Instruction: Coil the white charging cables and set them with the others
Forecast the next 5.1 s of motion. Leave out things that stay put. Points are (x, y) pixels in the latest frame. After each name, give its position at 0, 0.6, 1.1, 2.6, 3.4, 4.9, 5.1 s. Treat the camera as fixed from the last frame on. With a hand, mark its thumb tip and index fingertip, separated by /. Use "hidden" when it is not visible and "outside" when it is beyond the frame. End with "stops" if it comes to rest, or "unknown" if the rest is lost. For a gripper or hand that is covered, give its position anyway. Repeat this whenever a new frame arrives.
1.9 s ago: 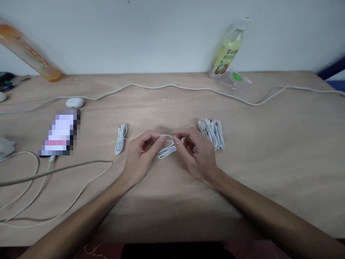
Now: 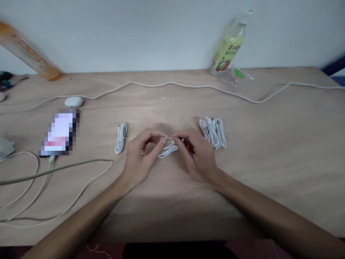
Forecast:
white charging cable: (169, 149) (169, 149) (172, 148) (163, 142) (159, 141) (163, 145) (162, 148)
thin white twist tie: (170, 139) (173, 134) (185, 133) (175, 136) hidden hidden hidden
left hand: (167, 139)/(168, 141) (169, 140)/(170, 142) (176, 154)/(172, 148) (169, 134)/(171, 139) (165, 126)/(166, 142) (164, 129)/(174, 127) (163, 129)/(174, 127)
right hand: (175, 138)/(171, 141) (179, 135)/(173, 132) (187, 129)/(184, 133) (173, 139)/(166, 130) (170, 141)/(165, 135) (172, 143)/(166, 142) (167, 142)/(168, 148)

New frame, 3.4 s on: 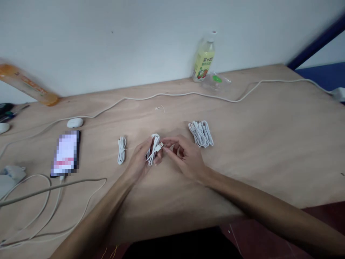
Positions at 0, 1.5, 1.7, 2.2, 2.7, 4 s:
white charging cable: (154, 149) (159, 153) (158, 155) (162, 153) (162, 150) (164, 152)
left hand: (158, 136)/(161, 148) (158, 138)/(167, 134) (158, 138)/(167, 134) (155, 138)/(166, 135) (149, 139)/(156, 141) (164, 145)/(163, 145)
right hand: (165, 147)/(160, 142) (166, 148)/(161, 149) (163, 148)/(164, 153) (165, 143)/(166, 149) (171, 134)/(171, 140) (163, 145)/(166, 149)

